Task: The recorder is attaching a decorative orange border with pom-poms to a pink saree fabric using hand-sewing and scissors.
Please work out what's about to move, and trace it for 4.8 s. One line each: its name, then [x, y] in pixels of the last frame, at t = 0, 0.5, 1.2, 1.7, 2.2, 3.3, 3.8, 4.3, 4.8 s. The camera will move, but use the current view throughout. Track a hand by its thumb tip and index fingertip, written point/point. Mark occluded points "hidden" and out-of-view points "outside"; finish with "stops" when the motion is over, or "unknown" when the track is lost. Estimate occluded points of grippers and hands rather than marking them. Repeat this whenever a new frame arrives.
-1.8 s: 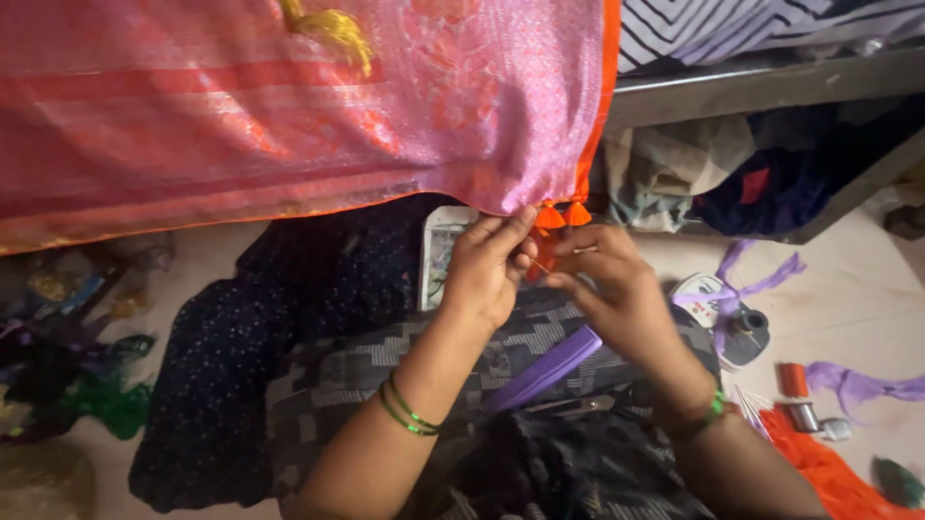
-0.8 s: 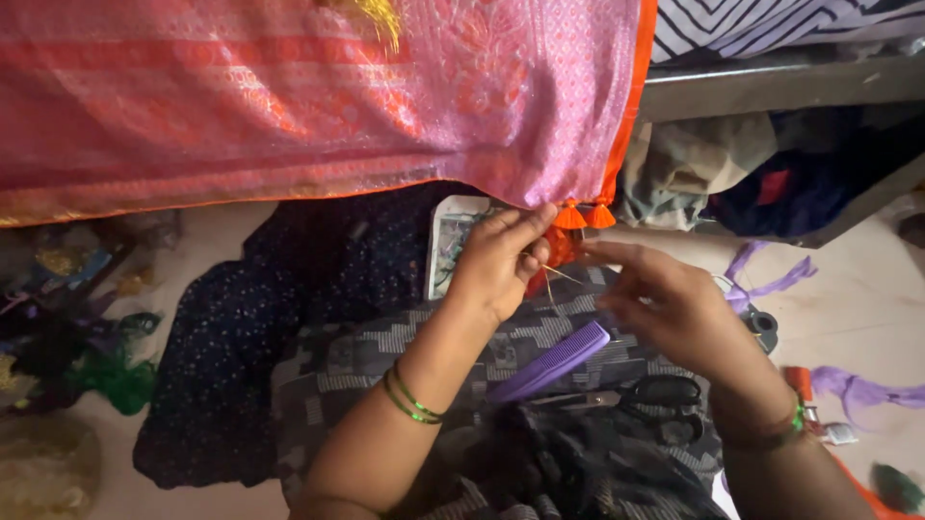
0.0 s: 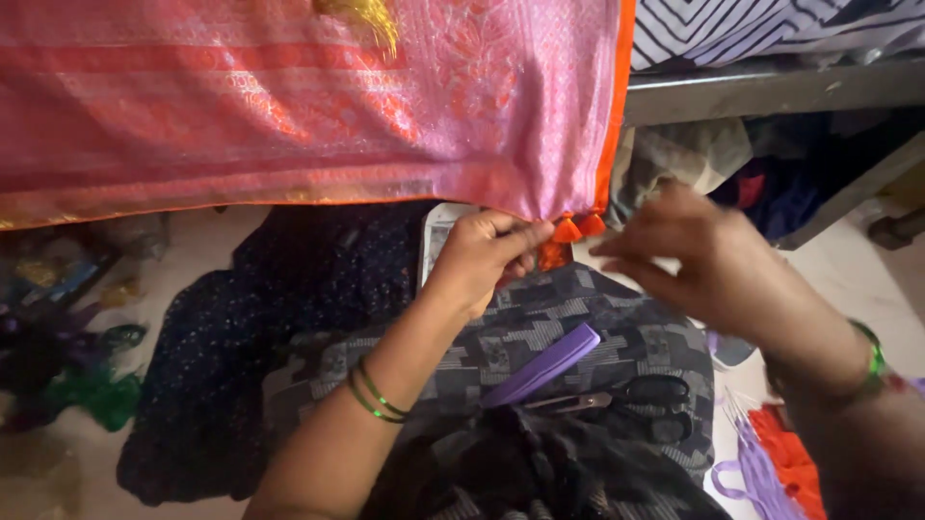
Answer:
pink saree with orange border: [347, 101] [335, 94] [324, 99] [336, 92] [326, 105] [334, 103] [343, 106] stops
orange thread bundle: [546, 256] hidden hidden hidden [509, 281] hidden [544, 258] [564, 253] [539, 252]
left hand: [543, 227]/[543, 242] [522, 223]/[520, 217] [517, 222]/[515, 227] [514, 233]/[513, 230] [523, 229]/[522, 231] [531, 224]/[532, 216] [552, 224]/[546, 220] [554, 223]/[544, 217] [540, 226]/[538, 226]
right hand: [615, 278]/[605, 260] [519, 219]/[496, 205] [514, 200]/[499, 186] [557, 243]/[525, 222] [506, 216]/[490, 195] [544, 204]/[533, 197] [569, 217]/[565, 217] [562, 214]/[556, 215] [559, 215]/[555, 214]

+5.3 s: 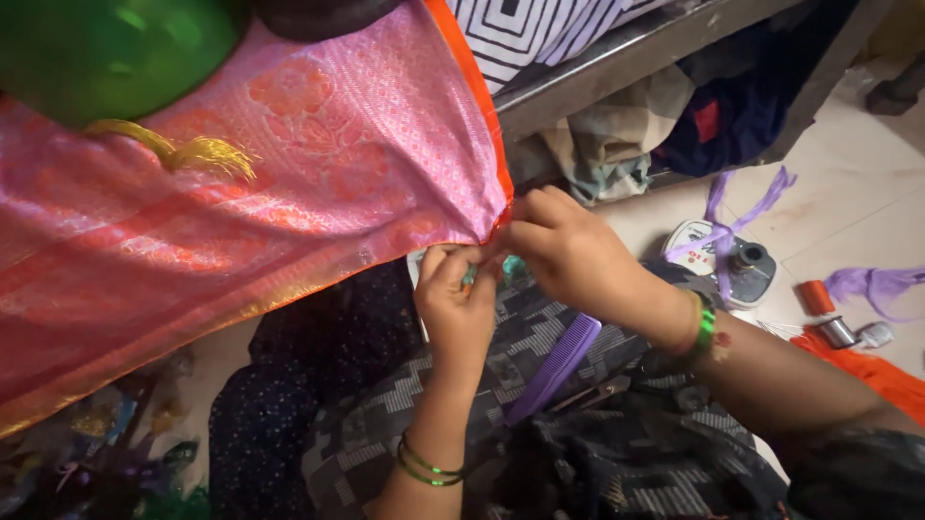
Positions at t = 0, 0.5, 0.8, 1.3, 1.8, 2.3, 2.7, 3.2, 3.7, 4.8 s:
orange thread bundle: hidden hidden hidden [511, 269] [502, 274] [492, 279] [504, 278] [490, 282] [493, 273] [503, 302]
left hand: [495, 259]/[492, 251] [485, 249]/[478, 255] [491, 256]/[491, 256] [489, 259]/[487, 259] [513, 273]/[505, 265] [464, 264]/[474, 240] [470, 246]/[465, 255] [488, 256]/[486, 256] [474, 264]/[471, 260] [454, 253]/[450, 258]
right hand: [517, 249]/[505, 241] [506, 267]/[481, 246] [507, 259]/[497, 238] [507, 263]/[499, 242] [510, 237]/[513, 230] [508, 259]/[505, 244] [535, 258]/[497, 244] [528, 265]/[511, 245] [495, 263]/[475, 233] [518, 260]/[518, 257]

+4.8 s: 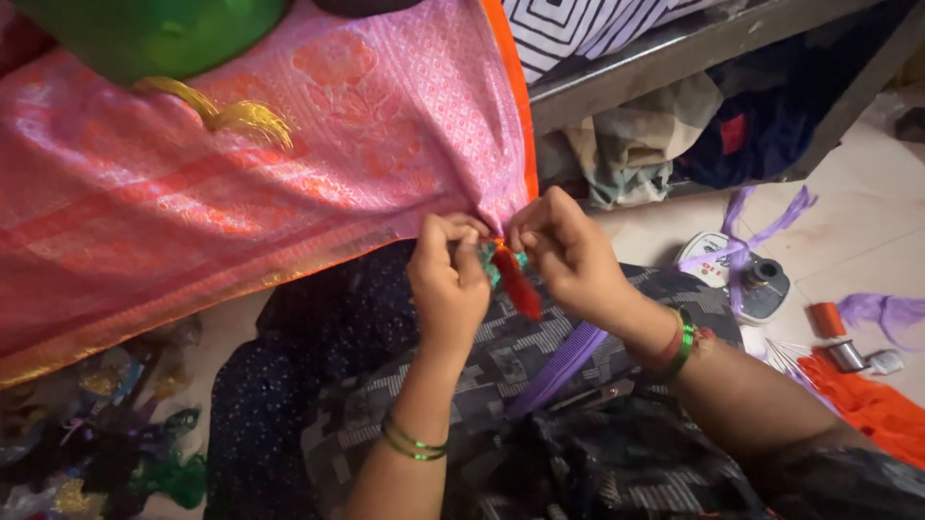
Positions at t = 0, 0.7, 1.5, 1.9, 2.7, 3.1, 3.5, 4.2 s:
pink saree with orange border: [283, 185] [285, 163] [281, 172] [255, 174] [255, 167] stops
large black-handled scissors: [616, 390] [616, 390] [616, 380] [643, 337] [595, 275] [621, 251] [598, 223] [536, 215]
orange thread bundle: [516, 283] [515, 263] [480, 252] [488, 250] [503, 246] [472, 250] [474, 233] [473, 249]
thin gold thread strand: [499, 243] [481, 227] [464, 212] [464, 219] [461, 226] hidden hidden hidden
left hand: [470, 231]/[466, 235] [503, 245]/[501, 241] [460, 225]/[454, 226] [453, 231]/[447, 229] [453, 245]/[447, 246] [462, 204]/[471, 190] [469, 222]/[480, 216] [468, 233]/[480, 230]
right hand: [534, 242]/[535, 238] [531, 257]/[530, 247] [686, 424]/[658, 385] [703, 395]/[671, 376] [635, 328]/[644, 326] [662, 316]/[669, 287] [640, 284]/[647, 233] [580, 273]/[594, 215]

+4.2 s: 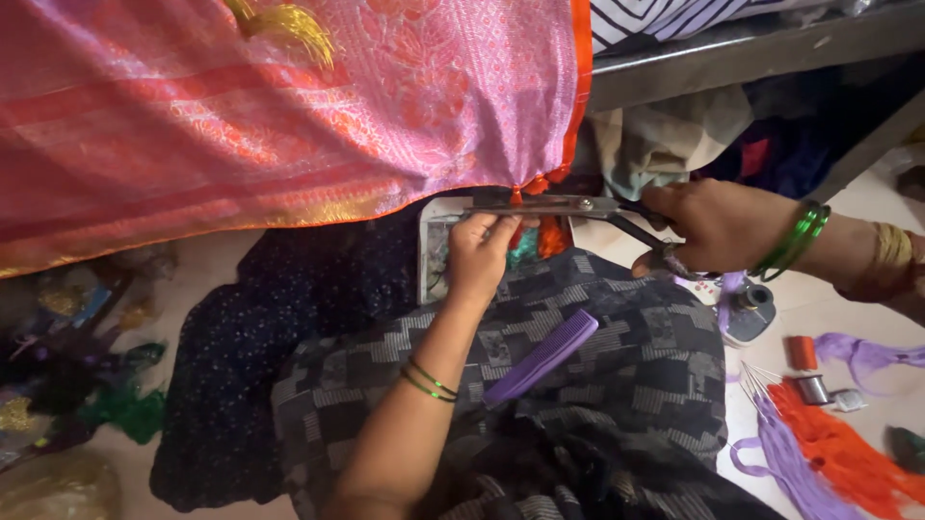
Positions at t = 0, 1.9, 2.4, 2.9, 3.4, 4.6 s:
pink saree with orange border: [303, 113] [368, 110] [361, 141] [411, 86] [349, 172] [349, 172]
large black-handled scissors: [600, 208] hidden hidden hidden hidden [617, 390]
orange thread bundle: [516, 234] [26, 32] outside [83, 53] [519, 271] [779, 295]
left hand: [514, 217]/[526, 216] outside outside [31, 22]/[90, 5] [475, 239]/[492, 234] [520, 338]/[479, 338]

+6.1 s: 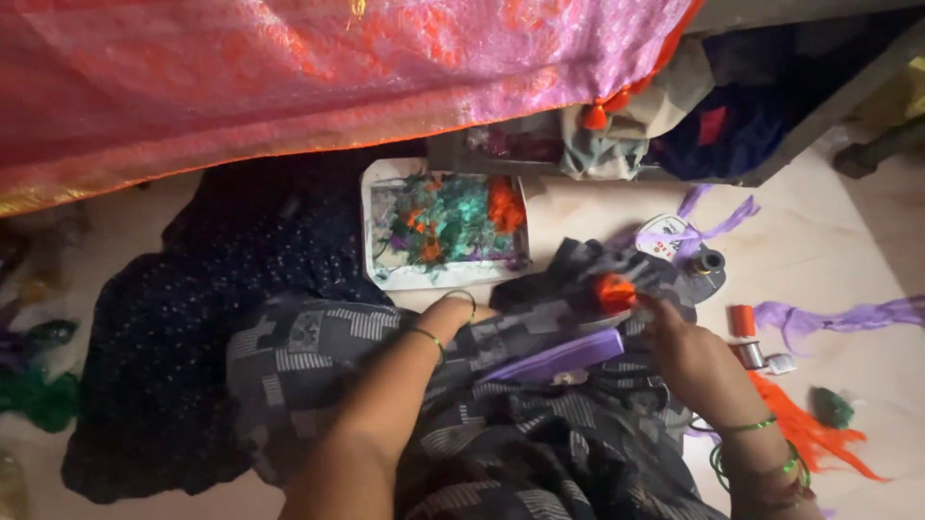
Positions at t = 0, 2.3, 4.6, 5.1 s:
pink saree with orange border: [318, 69] [318, 69] [346, 65] [340, 64]
orange thread bundle: [614, 293] [588, 203] [700, 340] [700, 340]
right hand: [659, 338]/[648, 302] [624, 186]/[632, 169] unknown

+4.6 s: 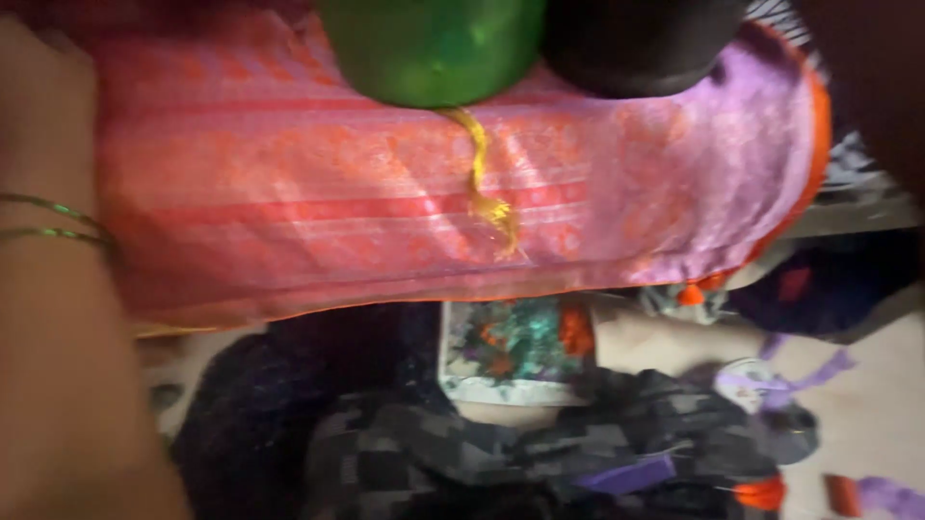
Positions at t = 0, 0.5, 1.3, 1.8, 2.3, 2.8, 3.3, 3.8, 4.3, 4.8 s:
pink saree with orange border: [426, 195] [424, 200] [418, 213] [421, 192] [422, 203] [406, 213] [386, 200] [396, 228] stops
large black-handled scissors: hidden hidden hidden hidden hidden hidden outside [682, 369] [629, 341] [657, 351]

